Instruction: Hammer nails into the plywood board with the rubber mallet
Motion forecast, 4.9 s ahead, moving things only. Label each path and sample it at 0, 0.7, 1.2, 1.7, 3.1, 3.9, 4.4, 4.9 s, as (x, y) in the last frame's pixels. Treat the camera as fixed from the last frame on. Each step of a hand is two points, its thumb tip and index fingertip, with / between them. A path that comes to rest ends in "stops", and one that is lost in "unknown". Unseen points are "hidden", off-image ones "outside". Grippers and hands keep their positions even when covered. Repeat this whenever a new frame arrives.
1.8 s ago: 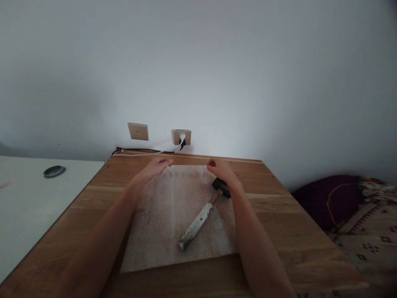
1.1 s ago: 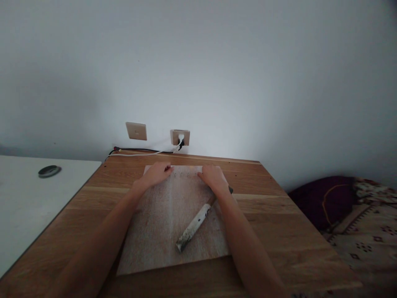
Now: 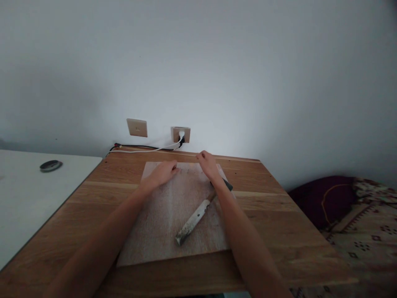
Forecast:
plywood board: (181, 208) (181, 208) (181, 208) (181, 208) (187, 203) (145, 203) (121, 203) (178, 204)
left hand: (180, 169)/(175, 171) (180, 172)/(180, 174) (189, 162)/(186, 165) (190, 162)/(193, 164) (141, 213)/(139, 207) (79, 206)/(76, 205) (57, 206)/(48, 207) (131, 218)/(129, 209)
right hand: (198, 155)/(196, 160) (188, 169)/(189, 170) (199, 157)/(199, 166) (195, 164)/(188, 161) (231, 195)/(228, 189) (200, 225)/(196, 209) (171, 229)/(166, 214) (229, 217)/(225, 213)

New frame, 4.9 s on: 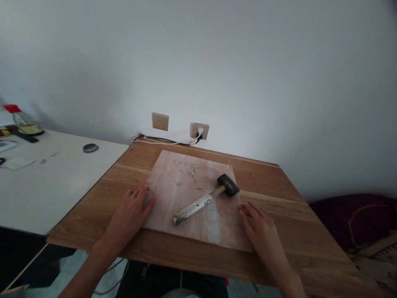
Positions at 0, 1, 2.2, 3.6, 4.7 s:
rubber mallet with white handle: (207, 199) (210, 170) (208, 167) (203, 156) (201, 163)
plywood board: (192, 194) (204, 194) stops
left hand: (152, 198)/(150, 191) (208, 185)/(202, 190) (207, 175)/(204, 174) (202, 162)/(198, 163) (201, 168)/(195, 169)
right hand: (241, 213)/(237, 209) (236, 194)/(229, 191) (231, 173)/(229, 172) (227, 167)/(224, 167) (223, 171)/(226, 165)

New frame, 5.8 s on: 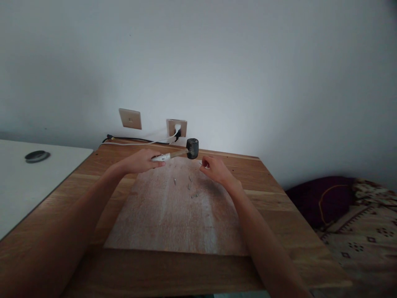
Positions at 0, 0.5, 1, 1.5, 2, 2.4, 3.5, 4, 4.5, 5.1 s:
rubber mallet with white handle: (169, 156) (168, 156) (169, 157) (173, 163) (168, 154) (165, 145) (162, 154) (162, 155) (163, 161) (166, 161)
small metal nail: (189, 179) (189, 179) (189, 179) (189, 179) (189, 178) (192, 166) (190, 166) (189, 166) (189, 168) hidden
left hand: (165, 164)/(159, 166) (164, 163)/(157, 166) (164, 165)/(159, 168) (168, 170)/(166, 170) (163, 163)/(157, 165) (162, 155)/(161, 155) (157, 162)/(152, 164) (157, 163)/(150, 166) (157, 167)/(153, 169) (159, 168)/(157, 168)
right hand: (203, 167)/(203, 168) (200, 168)/(198, 169) (198, 169)/(197, 169) (209, 164)/(205, 158) (195, 182)/(188, 183) (193, 168)/(189, 169) (192, 167)/(189, 168) (190, 167)/(188, 166) (187, 169)/(191, 168) (202, 173)/(202, 164)

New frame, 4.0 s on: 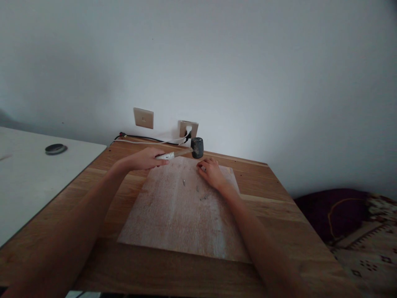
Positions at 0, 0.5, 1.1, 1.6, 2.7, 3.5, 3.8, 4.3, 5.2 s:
rubber mallet with white handle: (174, 155) (174, 161) (178, 161) (177, 154) (166, 152) (169, 166) (169, 168) (157, 165) (165, 169)
small metal nail: (197, 189) (197, 189) (197, 189) (195, 187) (190, 165) hidden hidden hidden hidden
left hand: (169, 163)/(161, 165) (168, 167)/(164, 168) (170, 167)/(167, 167) (170, 163)/(169, 160) (161, 161)/(159, 161) (161, 175)/(159, 175) (161, 176)/(160, 176) (153, 174)/(151, 175) (158, 177)/(158, 177)
right hand: (199, 168)/(197, 168) (196, 171)/(199, 170) (211, 176)/(211, 167) (198, 190)/(195, 192) (193, 167)/(188, 168) (208, 181)/(203, 177) (209, 199)/(202, 198) (193, 166)/(189, 166) (199, 171)/(196, 164)

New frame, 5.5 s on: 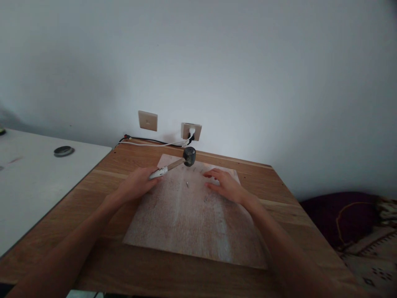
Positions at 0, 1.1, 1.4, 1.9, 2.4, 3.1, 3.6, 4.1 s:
rubber mallet with white handle: (167, 168) (159, 165) (157, 164) (154, 164) (156, 165) (160, 169) (160, 170) (153, 162)
small metal nail: (187, 185) (187, 185) (187, 185) (187, 185) (187, 185) (187, 185) (188, 183) (177, 161)
left hand: (161, 177)/(160, 177) (153, 175)/(151, 176) (152, 174)/(151, 173) (151, 174)/(149, 175) (152, 175)/(150, 176) (152, 180)/(149, 183) (154, 179)/(149, 183) (150, 172)/(148, 174)
right hand: (206, 183)/(202, 177) (199, 183)/(192, 181) (189, 166)/(185, 166) (186, 167)/(182, 168) (186, 166)/(182, 166) (189, 169)/(188, 162) (189, 185)/(187, 184) (179, 163)/(175, 164)

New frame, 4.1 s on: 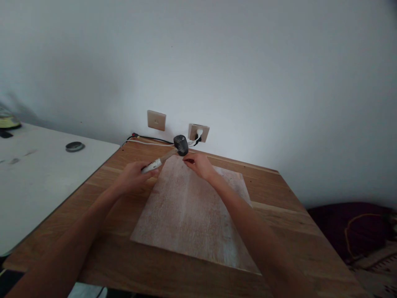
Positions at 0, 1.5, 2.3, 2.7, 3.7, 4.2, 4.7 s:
rubber mallet with white handle: (161, 161) (158, 163) (176, 167) (202, 195) (271, 211) stops
plywood board: (200, 206) (200, 206) (200, 206) (200, 206) (265, 210) (258, 209) (202, 203)
left hand: (158, 171)/(154, 172) (152, 173)/(152, 172) (164, 174)/(159, 179) (182, 199)/(182, 194) (238, 207)/(231, 196) (231, 230)/(235, 215) (178, 211)/(174, 210)
right hand: (186, 163)/(182, 164) (184, 168)/(185, 160) (228, 183)/(226, 172) (248, 230)/(244, 217) (304, 240)/(301, 228) (319, 256)/(314, 242) (253, 257)/(257, 236)

